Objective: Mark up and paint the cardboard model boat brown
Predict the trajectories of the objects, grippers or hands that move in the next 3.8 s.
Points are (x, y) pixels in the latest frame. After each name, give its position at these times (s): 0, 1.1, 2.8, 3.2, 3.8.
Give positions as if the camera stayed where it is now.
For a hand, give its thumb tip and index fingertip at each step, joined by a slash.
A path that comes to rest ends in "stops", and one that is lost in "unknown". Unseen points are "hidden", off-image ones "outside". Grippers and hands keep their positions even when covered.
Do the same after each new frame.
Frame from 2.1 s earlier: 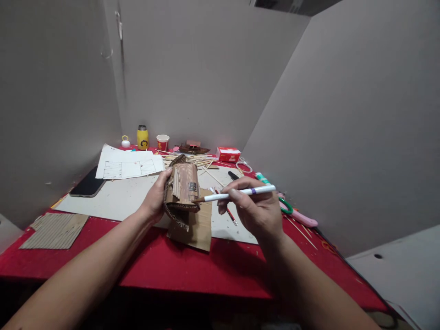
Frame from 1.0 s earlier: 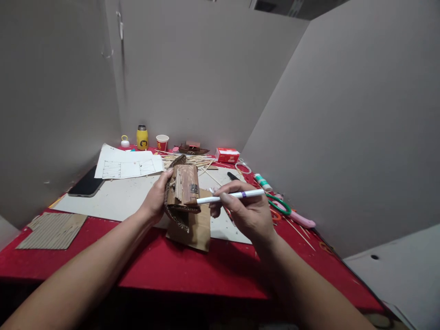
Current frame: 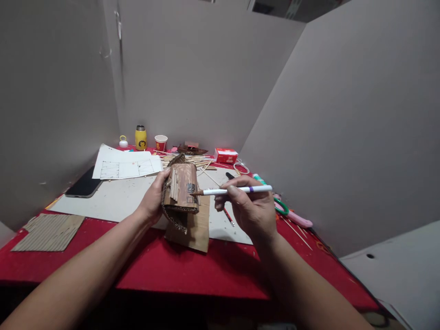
cardboard model boat: (181, 192) (178, 188) (173, 184) (172, 179) (171, 173)
left hand: (172, 167)/(178, 173) (169, 165)/(176, 169) (96, 236)/(91, 204) unknown
right hand: (229, 187)/(225, 188) (229, 189)/(225, 193) (223, 188)/(222, 180) (223, 182)/(220, 174) (222, 180)/(216, 176)

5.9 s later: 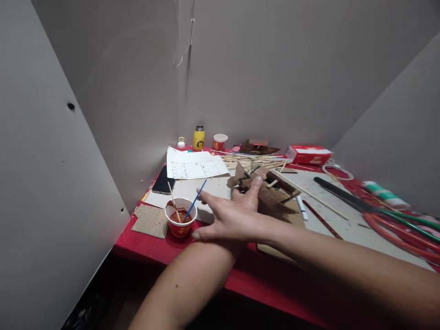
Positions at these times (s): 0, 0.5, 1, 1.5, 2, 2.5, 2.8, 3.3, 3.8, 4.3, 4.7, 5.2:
cardboard model boat: hidden (270, 190) (239, 169) (211, 150) (207, 143) (212, 145) stops
red paper cup of brown paint: (181, 217) (182, 216) (265, 156) (297, 181) (246, 181) stops
blue paintbrush: (195, 200) (195, 200) (295, 121) (335, 179) (268, 174) (257, 164) (256, 163) (276, 160) (272, 164) (261, 170) stops
paint-tipped wooden stick: (174, 202) (174, 202) (271, 115) (325, 169) (257, 168) (250, 168) (250, 168) (250, 168) (250, 168) (250, 168) (248, 165) (259, 159)
right hand: (193, 236)/(198, 193) (185, 235)/(183, 209) (260, 181)/(253, 151) (290, 191)/(288, 172) (243, 189)/(242, 174) (254, 174)/(254, 160) (250, 161)/(254, 167) (287, 144)/(288, 154) (283, 146)/(287, 160) (290, 140)/(291, 135) (238, 157)/(246, 161) (258, 144)/(257, 152)

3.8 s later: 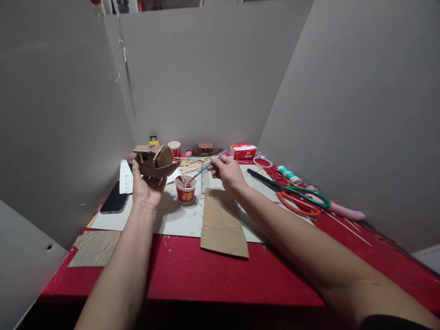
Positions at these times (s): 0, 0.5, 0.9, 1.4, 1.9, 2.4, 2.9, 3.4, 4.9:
blue paintbrush: (205, 169) (198, 175) stops
paint-tipped wooden stick: (184, 177) (184, 177) (183, 173) (186, 168) (198, 164) (195, 177) (203, 171) (206, 168) (210, 166)
right hand: (207, 154)/(214, 164) (209, 149)/(212, 144) (180, 166)/(187, 169) (191, 154)/(191, 161) (209, 150)/(209, 155) (207, 176)/(203, 179) (211, 171)/(211, 172) (214, 167)/(215, 170) (224, 164)/(227, 162)

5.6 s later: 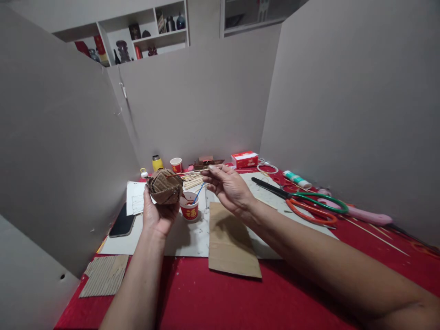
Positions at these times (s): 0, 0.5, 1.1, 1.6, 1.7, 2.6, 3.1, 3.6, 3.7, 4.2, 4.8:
cardboard model boat: (165, 187) (168, 187) (166, 187) (162, 186) (162, 186) (161, 186) (157, 187) (157, 188) (156, 189) (157, 188) (152, 187)
paint-tipped wooden stick: (191, 172) (192, 171) (191, 175) (180, 184) (181, 183) (180, 185) (188, 188) (186, 192) (184, 191) (188, 191) (186, 197)
left hand: (150, 184)/(166, 180) (153, 184)/(169, 180) (151, 183)/(167, 179) (148, 182)/(164, 178) (148, 182)/(164, 179) (146, 184)/(163, 181) (144, 184)/(162, 181) (146, 185)/(162, 182) (146, 185)/(160, 182) (145, 185)/(161, 181) (140, 186)/(157, 180)
right hand: (206, 165)/(211, 169) (206, 165)/(210, 168) (203, 169)/(209, 173) (200, 185)/(199, 181) (203, 187)/(198, 182) (207, 189)/(197, 186) (209, 188)/(201, 186) (212, 190)/(204, 187) (214, 193)/(205, 190) (215, 201)/(207, 197) (212, 206)/(203, 201)

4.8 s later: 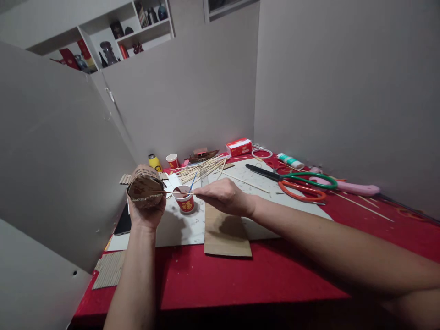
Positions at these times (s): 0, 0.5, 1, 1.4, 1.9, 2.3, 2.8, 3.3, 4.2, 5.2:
cardboard model boat: (146, 186) (158, 187) (158, 187) (155, 187) (153, 187) (150, 186) (143, 185) (142, 186) (147, 186) (137, 186)
paint-tipped wooden stick: (175, 192) (174, 187) (173, 192) (175, 185) (172, 186) (177, 187) (176, 195) (170, 196) (178, 190) (187, 184)
left hand: (135, 187)/(150, 179) (143, 183)/(158, 180) (142, 182)/(158, 179) (142, 183)/(157, 180) (143, 184)/(156, 179) (143, 185)/(156, 180) (138, 185)/(151, 176) (138, 185)/(150, 174) (135, 182)/(152, 177) (123, 184)/(142, 177)
right hand: (199, 197)/(191, 194) (200, 194)/(192, 192) (200, 194)/(193, 192) (201, 193)/(196, 190) (199, 198)/(190, 192) (198, 201)/(190, 195) (195, 209)/(184, 200) (192, 212)/(181, 202) (203, 187)/(191, 189) (197, 180)/(200, 186)

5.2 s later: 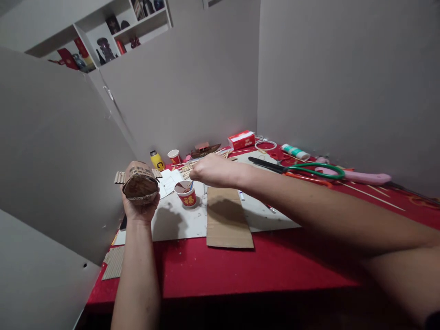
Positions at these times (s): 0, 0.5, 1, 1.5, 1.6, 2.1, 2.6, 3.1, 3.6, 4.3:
cardboard model boat: (140, 183) (140, 183) (143, 184) (148, 184) (150, 184) (151, 185) (149, 184) (147, 183) stops
paint-tipped wooden stick: (188, 180) (185, 184) (191, 181) (197, 160) (191, 158) (177, 178) (178, 179) (175, 178) (175, 183) (175, 185)
left hand: (126, 182)/(143, 174) (126, 182)/(145, 175) (130, 180)/(146, 176) (137, 183)/(151, 177) (139, 183)/(154, 177) (141, 183)/(157, 176) (140, 183)/(155, 177) (140, 183)/(154, 176) (140, 183)/(152, 176) (145, 182)/(156, 174)
right hand: (198, 175)/(201, 181) (193, 181)/(195, 185) (203, 176)/(205, 182) (212, 161)/(208, 163) (208, 161)/(205, 163) (195, 171)/(189, 170) (201, 176)/(193, 177) (201, 181)/(192, 181) (199, 190)/(191, 187) (202, 191)/(195, 190)

